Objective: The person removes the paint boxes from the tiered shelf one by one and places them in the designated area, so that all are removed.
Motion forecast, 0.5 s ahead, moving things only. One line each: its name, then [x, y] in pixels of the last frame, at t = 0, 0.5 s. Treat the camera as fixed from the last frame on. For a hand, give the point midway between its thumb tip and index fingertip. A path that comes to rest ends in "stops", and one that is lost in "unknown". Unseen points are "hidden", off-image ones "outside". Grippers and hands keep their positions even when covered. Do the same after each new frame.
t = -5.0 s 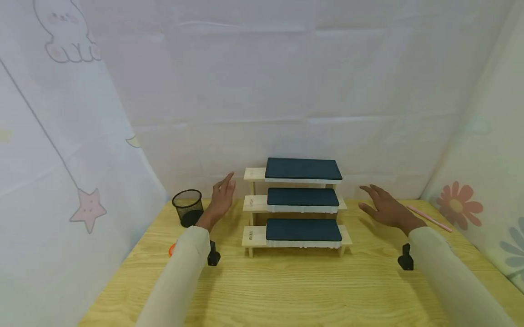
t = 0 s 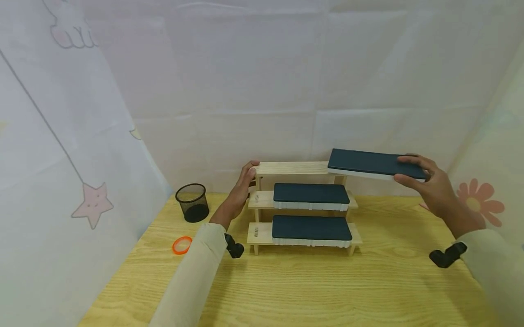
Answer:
dark teal lidded white paint box: [377, 164] [388, 167]
right hand: [393, 169] [405, 171]

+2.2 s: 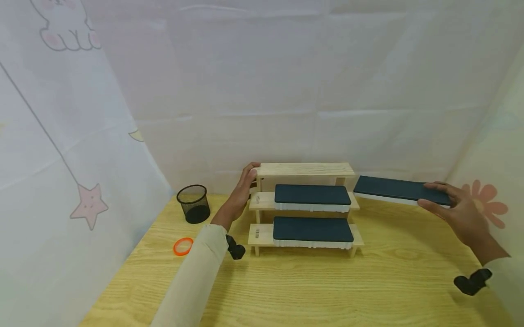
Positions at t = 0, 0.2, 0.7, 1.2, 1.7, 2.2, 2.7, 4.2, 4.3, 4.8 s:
dark teal lidded white paint box: [401, 193] [397, 196] [387, 203] [383, 206] [381, 211] [386, 213] [388, 213] [394, 218] stops
left hand: [250, 169] [250, 168] [250, 168] [250, 168] [250, 168] [244, 177] [250, 195] [249, 195] unknown
right hand: [416, 195] [410, 200] [398, 207] [395, 213] [392, 223] [392, 222] [393, 221] [330, 200] [330, 200] [333, 195]

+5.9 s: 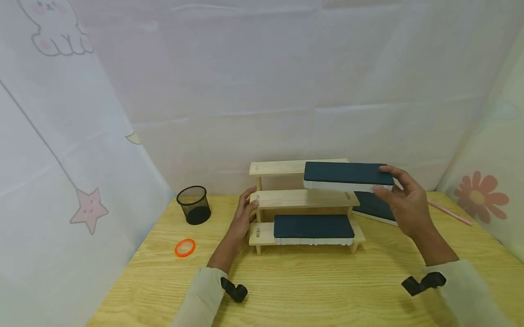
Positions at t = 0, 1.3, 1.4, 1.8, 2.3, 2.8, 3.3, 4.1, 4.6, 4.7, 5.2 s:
dark teal lidded white paint box: [348, 176] [402, 184] [403, 186] [403, 194] [394, 209] [388, 214] [388, 221] [387, 229] stops
right hand: [373, 181] [431, 189] [431, 191] [430, 200] [420, 211] [411, 217] [413, 227] [414, 241] [411, 244] stops

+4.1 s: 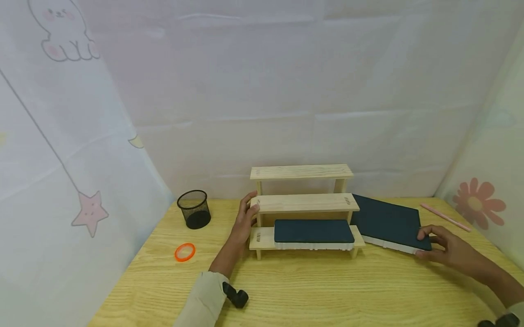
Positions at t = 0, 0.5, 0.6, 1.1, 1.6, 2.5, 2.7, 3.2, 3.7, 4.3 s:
dark teal lidded white paint box: [387, 233] [386, 234] [387, 235] [387, 237] [387, 236] [408, 239] stops
dark teal lidded white paint box: [314, 233] [314, 233] [314, 233] [314, 233] [314, 233] [314, 233] [314, 233] [314, 234] [313, 232] [323, 223]
left hand: [249, 199] [249, 199] [249, 199] [249, 199] [245, 210] [250, 231] stops
right hand: [414, 246] [411, 249] [410, 250] [411, 251] [412, 250] [352, 229] [337, 231] [333, 239] [334, 233] [346, 223]

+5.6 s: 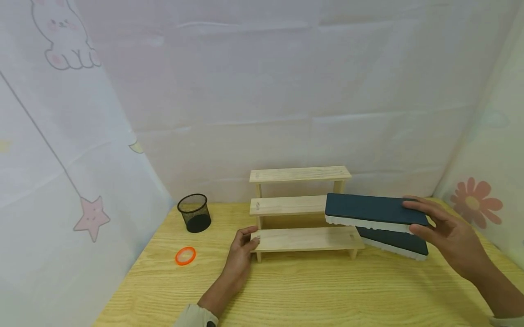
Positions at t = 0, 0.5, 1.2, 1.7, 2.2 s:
dark teal lidded white paint box: [376, 212] [400, 218] [418, 242] [417, 254] [405, 258]
right hand: [405, 217] [432, 226] [449, 242] [444, 252] [429, 261]

